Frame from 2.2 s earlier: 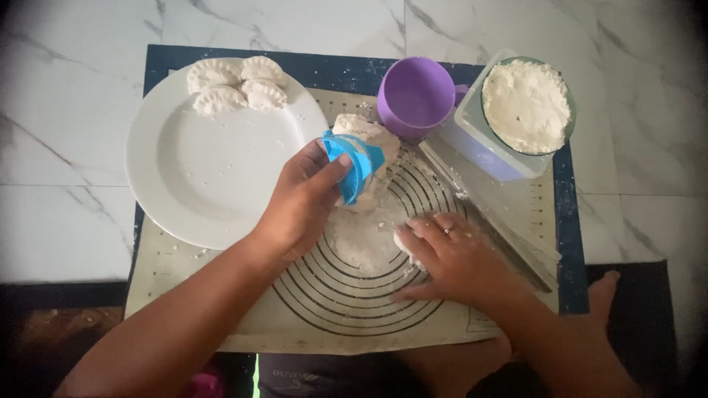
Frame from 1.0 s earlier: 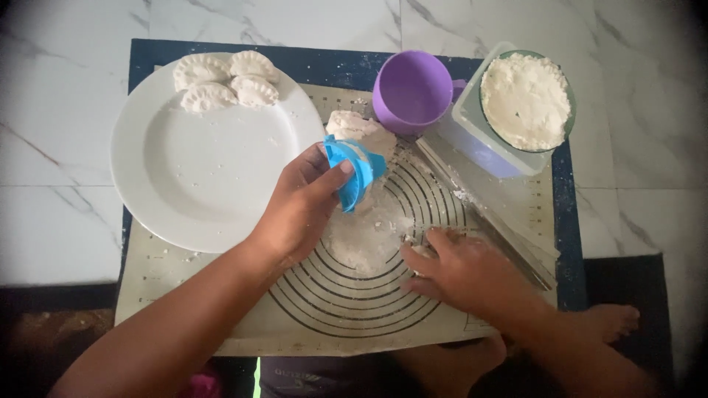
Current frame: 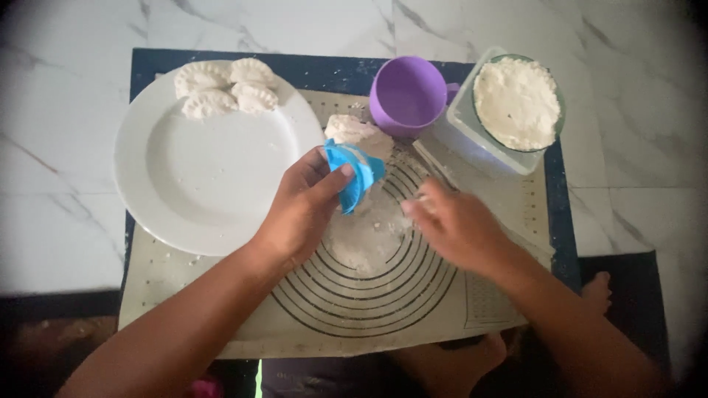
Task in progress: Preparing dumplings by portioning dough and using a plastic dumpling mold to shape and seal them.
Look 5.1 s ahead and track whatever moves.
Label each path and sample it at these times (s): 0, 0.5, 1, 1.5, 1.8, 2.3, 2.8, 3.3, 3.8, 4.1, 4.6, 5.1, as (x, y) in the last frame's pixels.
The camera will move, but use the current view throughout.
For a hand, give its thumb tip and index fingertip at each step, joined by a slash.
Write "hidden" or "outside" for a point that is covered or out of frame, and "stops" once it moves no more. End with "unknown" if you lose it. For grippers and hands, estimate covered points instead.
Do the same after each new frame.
blue plastic dumpling mold: (354, 174) (351, 173) (344, 173) (338, 163) (335, 162) (330, 162) (333, 167) (352, 165) (335, 158) stops
small lump of dough: (423, 203) (422, 205) (421, 206) (421, 208) (424, 189) (403, 182) (412, 179) (406, 185) (417, 187) (422, 189) (407, 179) (418, 181)
left hand: (357, 166)/(357, 155) (354, 162)/(352, 152) (347, 161)/(349, 153) (340, 157)/(341, 140) (337, 156)/(337, 139) (324, 159)/(331, 147) (327, 170)/(332, 155) (353, 164)/(357, 147) (336, 157)/(334, 139) stops
right hand: (409, 206)/(417, 204) (404, 216)/(411, 210) (362, 223)/(368, 216) (431, 178)/(411, 180) (430, 140)/(427, 193) (409, 162)/(389, 151) (408, 160)/(399, 170) (396, 165)/(385, 155) (400, 169)/(394, 157) (429, 129)/(418, 171) (411, 150)/(390, 146) (422, 129)/(422, 171)

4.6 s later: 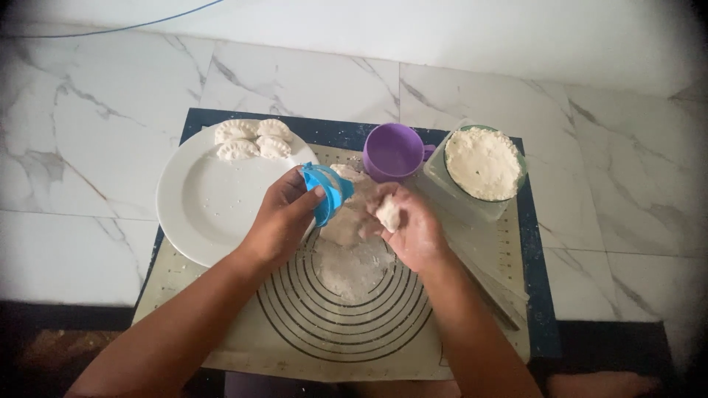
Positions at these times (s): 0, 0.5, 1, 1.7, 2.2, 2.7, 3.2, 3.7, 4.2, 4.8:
blue plastic dumpling mold: (327, 191) (330, 191) (327, 192) (326, 190) (323, 194) (328, 199) (356, 203) (362, 198) (358, 199) (364, 203)
small lump of dough: (388, 213) (399, 216) (388, 212) (388, 211) hidden hidden hidden hidden (373, 228) hidden
crimped white dumpling: hidden hidden hidden hidden hidden hidden hidden (363, 197) (370, 199) (380, 203)
left hand: (326, 188)/(329, 178) (327, 189)/(332, 179) (325, 190)/(329, 180) (323, 187)/(331, 177) (313, 196)/(327, 183) (322, 201)/(336, 189) (344, 209)/(339, 177) (358, 228)/(350, 211) (332, 201)/(345, 199) (331, 196)/(349, 200)
right hand: (394, 191)/(378, 188) (405, 176)/(404, 210) (395, 196)/(376, 182) (396, 188)/(385, 192) (402, 187)/(394, 230) (370, 230)/(373, 219) (367, 225)/(364, 209) (368, 216)/(377, 206) (393, 197)/(378, 190) (401, 194)/(380, 194)

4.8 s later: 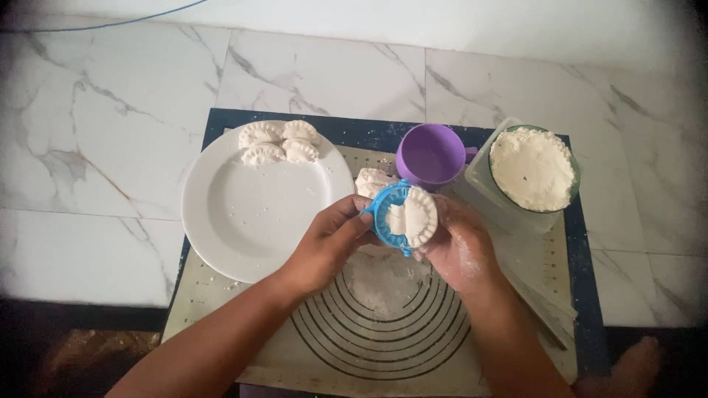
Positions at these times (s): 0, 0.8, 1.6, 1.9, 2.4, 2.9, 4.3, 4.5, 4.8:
blue plastic dumpling mold: (400, 217) (394, 213) (392, 208) (396, 208) (387, 203) (380, 196) (377, 192) (381, 196) (395, 211)
crimped white dumpling: (418, 217) (410, 226) (406, 213) (408, 215) (407, 203) (400, 195) (397, 191) (401, 195) (415, 210)
left hand: (367, 214)/(385, 215) (380, 226)/(385, 219) (379, 226)/(386, 213) (378, 227)/(385, 215) (374, 217)/(380, 210) (363, 206)/(370, 200) (359, 210)/(367, 201) (363, 217)/(370, 205) (384, 238)/(387, 218)
right hand: (441, 204)/(417, 204) (388, 244)/(398, 208) (372, 233)/(395, 214) (374, 233)/(395, 221) (393, 228)/(398, 214) (400, 227)/(402, 223) (392, 234)/(406, 237) (397, 231)/(409, 228) (404, 221)/(420, 193)

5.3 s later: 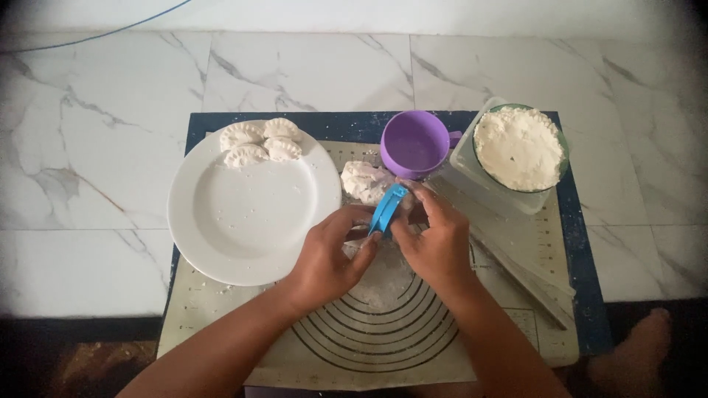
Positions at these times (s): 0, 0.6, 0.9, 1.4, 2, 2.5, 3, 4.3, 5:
blue plastic dumpling mold: (388, 208) (385, 204) (383, 203) (391, 209) (370, 185) (331, 155) (250, 118) (247, 161) (348, 182)
crimped white dumpling: (407, 203) (407, 198) (405, 196) (413, 203) (416, 195) (405, 206) (400, 222) hidden (277, 164)
left hand: (377, 242)/(379, 219) (372, 233)/(373, 214) (372, 232)/(371, 213) (378, 246)/(380, 227) (357, 217)/(355, 203) (320, 179)/(319, 173) (236, 141)/(241, 141) (228, 176)/(234, 169) (312, 184)/(325, 184)
right hand: (397, 210)/(403, 185) (402, 207)/(403, 179) (395, 209)/(404, 180) (386, 212)/(403, 177) (399, 202)/(416, 170) (401, 216)/(410, 177) (403, 223)/(408, 204) (356, 178)/(351, 161) (468, 254)/(467, 230)

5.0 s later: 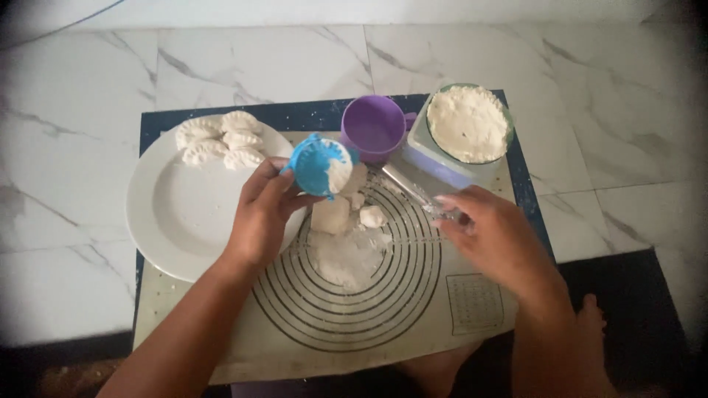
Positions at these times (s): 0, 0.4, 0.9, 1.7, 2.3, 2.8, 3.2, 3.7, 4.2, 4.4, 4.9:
blue plastic dumpling mold: (321, 166) (327, 168) (321, 174) (323, 168) (332, 163) (330, 164) (332, 166) (323, 185) (308, 185) (307, 186) (304, 191)
translucent plastic knife: hidden (493, 221) (487, 210) (343, 172) (333, 175) (335, 178) (335, 174) (352, 170) (334, 173) (333, 175) (328, 176)
left hand: (286, 171)/(299, 171) (291, 180)/(300, 172) (294, 171)/(306, 174) (286, 167)/(306, 173) (309, 186)/(316, 168) (309, 186)/(315, 167) (313, 187)/(320, 169) (282, 179)/(303, 173) (316, 188)/(300, 177) (316, 192)/(300, 177) (313, 197)/(300, 183)
right hand: (441, 223)/(439, 201) (502, 238)/(505, 224) (509, 234)/(505, 225) (357, 183)/(355, 177) (345, 195)/(335, 171) (352, 199)/(338, 167) (351, 191)/(339, 160) (368, 183)/(357, 159) (357, 186)/(345, 172) (356, 187)/(343, 174) (354, 188)/(343, 178)

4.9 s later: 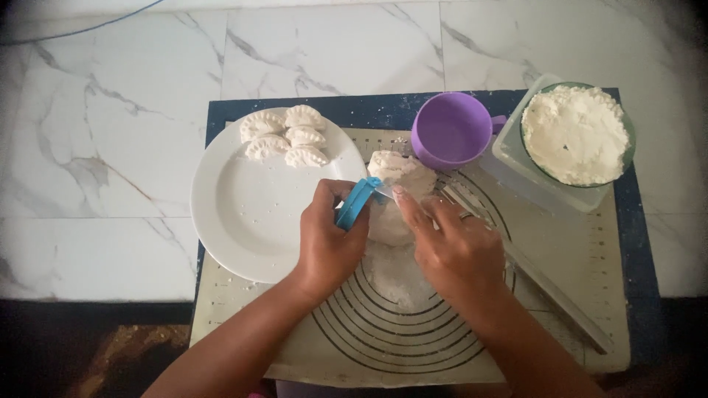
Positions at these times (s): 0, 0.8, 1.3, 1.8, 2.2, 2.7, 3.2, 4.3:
blue plastic dumpling mold: (357, 202) (358, 206) (361, 209) (354, 196) (352, 189) (350, 189) (348, 185) (361, 189)
left hand: (366, 209)/(353, 194) (364, 208)/(351, 203) (363, 208)/(351, 210) (358, 197)/(339, 199) (360, 194)/(346, 166) (353, 194)/(353, 175) (348, 184)/(346, 172) (365, 197)/(358, 184)
right hand: (417, 207)/(405, 194) (415, 214)/(401, 194) (408, 223)/(401, 213) (409, 223)/(395, 213) (422, 206)/(411, 190) (414, 217)/(405, 196) (410, 217)/(399, 200) (415, 211)/(408, 197)

